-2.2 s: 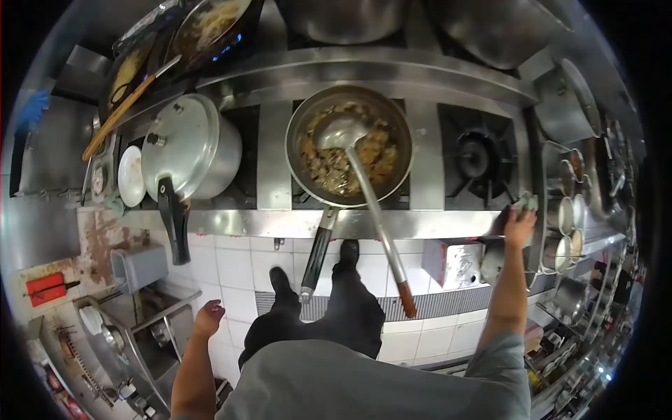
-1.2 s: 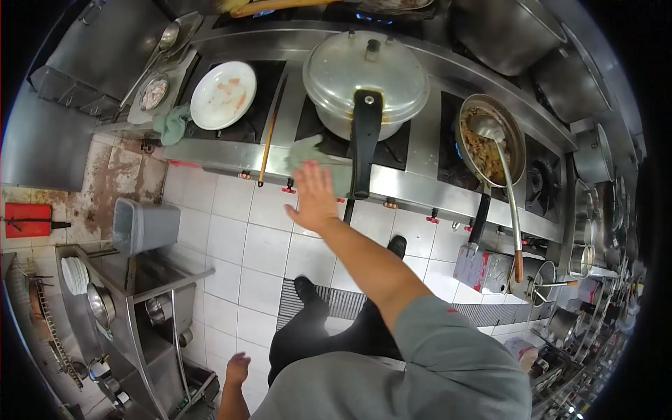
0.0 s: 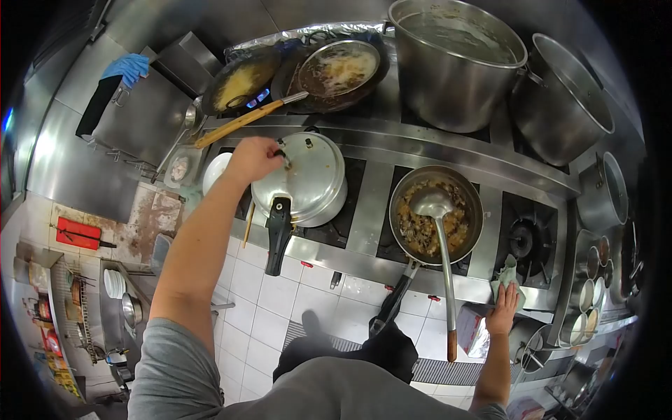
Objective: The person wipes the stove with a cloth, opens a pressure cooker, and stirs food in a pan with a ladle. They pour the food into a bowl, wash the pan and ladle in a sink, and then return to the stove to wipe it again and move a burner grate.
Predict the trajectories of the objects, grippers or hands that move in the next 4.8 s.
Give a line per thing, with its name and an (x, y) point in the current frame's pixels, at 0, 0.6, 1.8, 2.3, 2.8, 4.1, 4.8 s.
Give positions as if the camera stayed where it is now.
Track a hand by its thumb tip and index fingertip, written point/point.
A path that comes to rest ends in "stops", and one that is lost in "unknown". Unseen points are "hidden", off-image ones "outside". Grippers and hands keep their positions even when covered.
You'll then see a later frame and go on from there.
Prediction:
pressure cooker lid with black handle: (298, 176) (298, 176) (302, 177) (290, 167) (277, 185) (258, 189) (287, 173)
small black pressure valve weight: (279, 153) (211, 235) (224, 223) stops
left hand: (280, 159)/(273, 147) (213, 235)/(210, 235) (268, 240)/(280, 251) (270, 243)/(283, 250) (251, 254)/(255, 250) (251, 265)/(265, 252) (251, 260)/(250, 256)
right hand: (495, 309)/(505, 285) (423, 305)/(434, 284) (300, 253)/(315, 240) (277, 239)/(291, 241) (262, 270)/(270, 271) (238, 268)/(245, 274) (270, 259)/(279, 261)

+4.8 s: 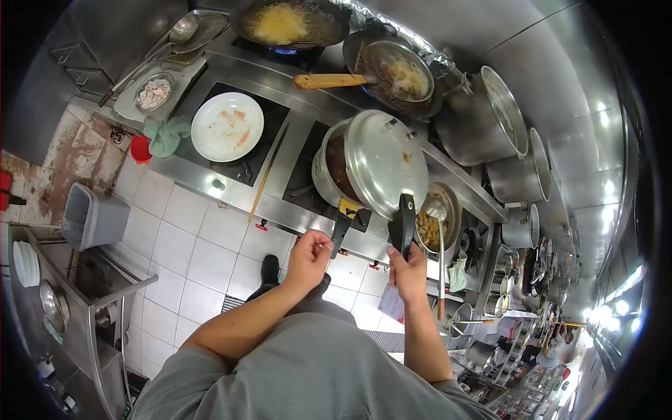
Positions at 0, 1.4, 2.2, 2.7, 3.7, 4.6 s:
pressure cooker lid with black handle: (385, 164) (365, 160) stops
left hand: (331, 247)/(326, 242) (341, 244)/(343, 245) (339, 234)/(342, 238) (341, 235)/(344, 238) (352, 238)/(351, 240) (361, 158)/(360, 150)
right hand: (390, 249)/(394, 252) (379, 224)/(384, 226) (379, 224)/(383, 223) (374, 223)/(385, 221) (376, 220)/(379, 229) (388, 211)/(375, 229)

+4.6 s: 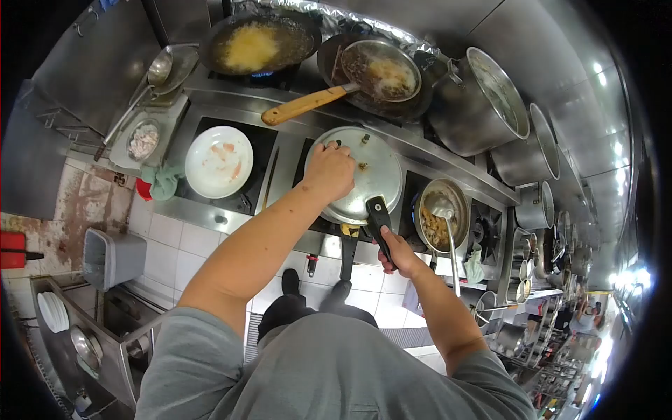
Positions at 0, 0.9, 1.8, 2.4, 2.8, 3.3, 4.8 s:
darker green towel: (162, 181) (163, 205) (362, 158) (358, 161) (358, 160) (358, 160) (168, 187)
left hand: (348, 179)/(346, 171) (159, 204)/(157, 192) (351, 178)/(364, 162) (352, 176)/(361, 164) (352, 172)/(362, 164) (353, 170)/(363, 164) (349, 271)/(340, 237)
right hand: (385, 226)/(376, 244) (375, 240)/(379, 239) (378, 240)/(384, 235) (377, 237)/(382, 237) (378, 235)/(385, 234) (384, 230)/(383, 240) (376, 231)/(378, 243)

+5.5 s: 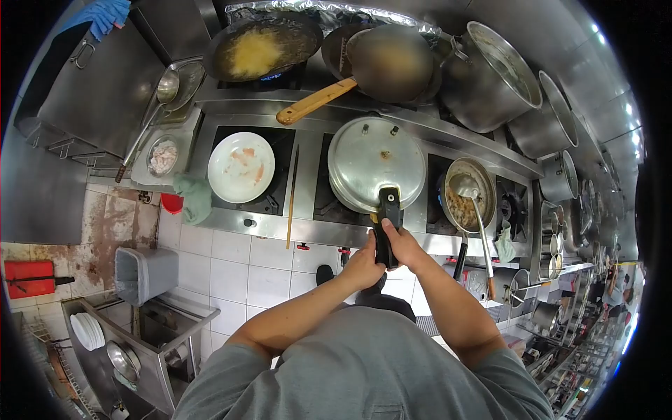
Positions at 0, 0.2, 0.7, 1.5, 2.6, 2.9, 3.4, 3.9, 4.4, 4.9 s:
pink gas lighter: hidden hidden hidden hidden hidden hidden (488, 370) (400, 254) (392, 234) (395, 243)
left hand: (378, 264)/(367, 230) (385, 265)/(370, 229) (350, 272)/(342, 238) (515, 401)/(504, 405) (410, 335)/(409, 324) (387, 327)/(381, 318) (365, 281)/(358, 277) (339, 246)/(344, 248) (352, 229)/(360, 231) (341, 247)/(347, 250)
right hand: (385, 217)/(385, 235) (379, 218)/(381, 238) (387, 227)/(380, 234) (437, 344)/(438, 346) outside outside (481, 375)/(493, 365) (400, 260)/(398, 252) (393, 226)/(393, 226) (395, 248)/(393, 239)

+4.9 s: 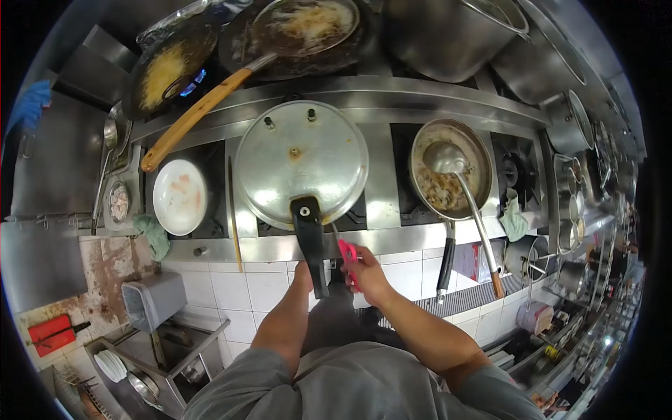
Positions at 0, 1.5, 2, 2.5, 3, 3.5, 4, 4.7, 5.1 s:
steel ladle with wooden grip: (476, 213) (476, 213) (476, 213) (480, 224) (484, 234) (488, 216) (478, 244) (493, 227) (467, 242)
left hand: (308, 254)/(316, 255) (423, 320)/(422, 303) (308, 322)/(299, 312) (307, 296)/(298, 288) (320, 305)/(312, 302) (317, 294)/(310, 290) (311, 290)/(305, 286) (305, 291)/(300, 288) (305, 295)/(303, 291)
right hand: (346, 263)/(346, 249) outside (486, 320)/(506, 306) (484, 276)/(483, 263) (500, 286)/(494, 279) (494, 271)/(502, 253) (496, 301)/(486, 292) (492, 287)/(499, 269) (487, 293)/(475, 287)

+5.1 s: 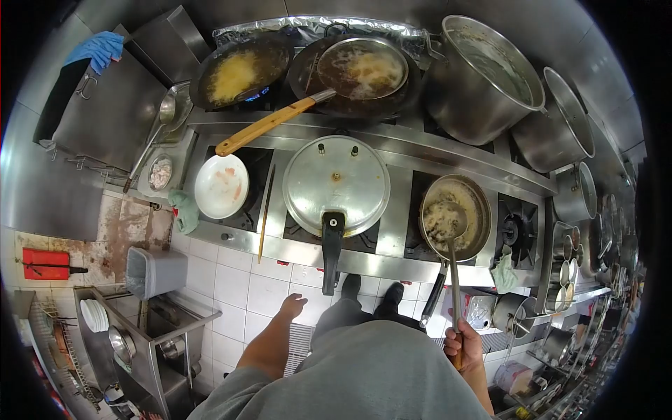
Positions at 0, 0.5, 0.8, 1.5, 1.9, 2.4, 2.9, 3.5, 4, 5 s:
steel ladle with wooden grip: (455, 278) (485, 264) (463, 277) (480, 264) (471, 278) (465, 270) (477, 276) (473, 268) (478, 284) (492, 277)
left hand: (306, 301)/(305, 298) (313, 294)/(311, 287) (304, 302)/(307, 298) (305, 295)/(300, 292) (302, 302)/(305, 300) (308, 295)/(303, 291) (310, 304)/(309, 299) (316, 293)/(316, 293) (319, 269)/(326, 272) (319, 269)/(323, 268)
right hand: (462, 320)/(454, 314) (474, 314)/(479, 301) (459, 328)/(458, 318) (473, 311)/(473, 303) (460, 323)/(463, 313) (467, 317)/(464, 309) (472, 321)/(476, 308) (477, 316)/(475, 306) (470, 329)/(472, 318) (479, 319)/(489, 306)

